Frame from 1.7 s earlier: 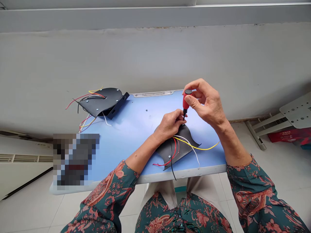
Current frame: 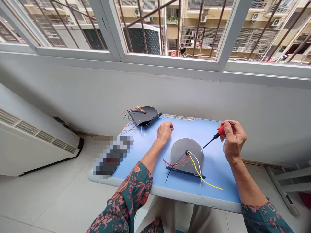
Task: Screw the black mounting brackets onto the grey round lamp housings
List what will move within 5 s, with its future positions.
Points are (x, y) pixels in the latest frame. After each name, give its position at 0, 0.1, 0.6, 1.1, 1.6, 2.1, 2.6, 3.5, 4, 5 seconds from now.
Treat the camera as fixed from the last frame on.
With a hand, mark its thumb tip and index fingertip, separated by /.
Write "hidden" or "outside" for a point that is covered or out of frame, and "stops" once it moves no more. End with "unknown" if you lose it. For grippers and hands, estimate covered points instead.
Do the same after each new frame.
red-handled screwdriver: (219, 133) (217, 133) (214, 128) (217, 128) (216, 128) (212, 129) (198, 122) (197, 125) stops
small screw: hidden hidden (191, 132) (193, 133) (194, 133) (192, 134) (190, 135) (189, 139) (189, 139) hidden
left hand: (172, 128)/(173, 130) (174, 128)/(176, 130) (190, 133)/(192, 133) (191, 134)/(192, 134) (191, 135)/(192, 134) (189, 135)/(191, 134) (188, 137)/(190, 136) (187, 140)/(190, 139) (187, 139)/(189, 139) (191, 137)/(190, 137)
right hand: (225, 122)/(223, 125) (226, 122)/(223, 124) (225, 125)/(223, 125) (229, 123)/(225, 124) (227, 125)/(224, 125) (217, 126)/(216, 124) (196, 117)/(198, 118) (195, 119)/(197, 121) (195, 118)/(197, 120) (190, 119)/(195, 118)

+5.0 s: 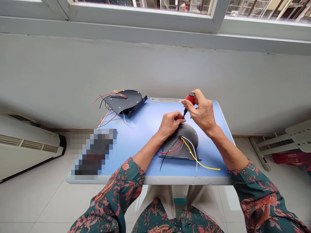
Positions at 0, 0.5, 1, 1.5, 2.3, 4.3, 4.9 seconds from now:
left hand: (184, 120)/(183, 121) (183, 120)/(186, 121) (185, 120)/(184, 121) (183, 120)/(183, 122) (184, 122)/(182, 123) (188, 119)/(191, 117) (187, 120)/(189, 116)
right hand: (181, 99)/(187, 98) (185, 98)/(190, 96) (182, 96)/(194, 99) (184, 96)/(185, 96) (187, 97)/(185, 97) unknown

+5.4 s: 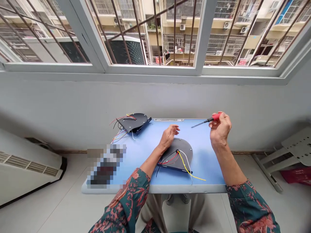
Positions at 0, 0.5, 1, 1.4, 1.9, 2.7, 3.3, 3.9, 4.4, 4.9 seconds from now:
red-handled screwdriver: (210, 120) (209, 146) (209, 145) (205, 143) (196, 134) (195, 136) (187, 137) (186, 136) (193, 136) (188, 139)
grey round lamp housing with bracket and wires: (177, 155) (177, 155) (178, 157) (176, 164) stops
left hand: (176, 127)/(179, 128) (166, 147)/(167, 145) (184, 171)/(186, 171) (171, 183)/(175, 179) (168, 181)/(172, 173) (169, 181)/(173, 174) stops
right hand: (219, 113)/(217, 114) (205, 134)/(203, 135) (205, 135)/(204, 135) (208, 132)/(207, 133) (201, 122)/(200, 122) (195, 127)/(194, 127) (186, 132)/(186, 133) (181, 128)/(183, 130) (191, 125)/(193, 129) (187, 133)/(186, 136)

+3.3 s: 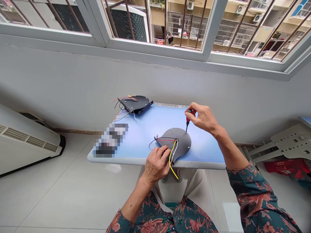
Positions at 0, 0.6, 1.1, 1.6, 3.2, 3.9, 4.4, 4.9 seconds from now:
red-handled screwdriver: (189, 119) (187, 118) (194, 119) (190, 121) (207, 158) (231, 164) hidden hidden
grey round lamp housing with bracket and wires: (175, 143) (175, 143) (175, 144) (175, 144) (178, 147) (211, 148) hidden hidden
left hand: (168, 157)/(172, 151) (168, 155)/(171, 152) (169, 155)/(172, 152) (168, 156)/(171, 153) (181, 160)/(181, 158) (167, 170)/(174, 161) unknown
right hand: (188, 114)/(188, 115) (184, 110)/(185, 113) (194, 108)/(195, 113) (189, 115)/(187, 117) (190, 149)/(198, 154) (218, 151)/(225, 156) unknown

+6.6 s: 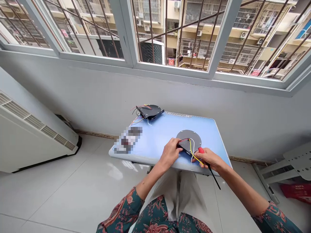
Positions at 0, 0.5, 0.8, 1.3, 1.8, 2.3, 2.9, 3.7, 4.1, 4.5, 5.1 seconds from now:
red-handled screwdriver: (207, 162) (223, 123) (202, 114) (193, 116) (189, 115) (190, 116) (189, 117) (194, 117) stops
grey round lamp housing with bracket and wires: (189, 143) (188, 140) (188, 140) (188, 141) (189, 142) (189, 140) (189, 140) (181, 135) stops
left hand: (180, 148)/(182, 143) (173, 136)/(178, 135) (182, 124)/(183, 124) (186, 133)/(186, 131) (186, 133)/(186, 132) (186, 133)/(187, 132) (179, 122)/(180, 120) (165, 135)/(169, 128) (188, 125)/(193, 123) (189, 127)/(193, 123) (186, 127)/(190, 124)
right hand: (192, 156)/(196, 157) (236, 108)/(225, 115) (211, 103)/(205, 109) (198, 107)/(195, 112) (191, 106)/(188, 113) (192, 108)/(189, 112) (190, 107)/(189, 111) (194, 107)/(193, 113) stops

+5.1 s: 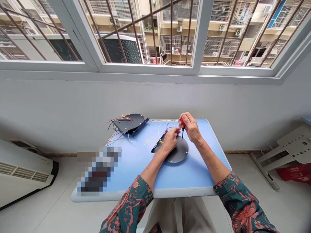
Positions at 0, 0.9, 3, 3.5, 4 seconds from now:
grey round lamp housing with bracket and wires: (173, 149) (172, 148) (180, 147) (181, 148) (178, 149)
left hand: (176, 134)/(181, 131) (181, 136)/(182, 139) (190, 135)/(188, 137) (189, 135)/(189, 139) (188, 135)/(187, 137)
right hand: (182, 115)/(181, 121) (172, 121)/(176, 120) unknown

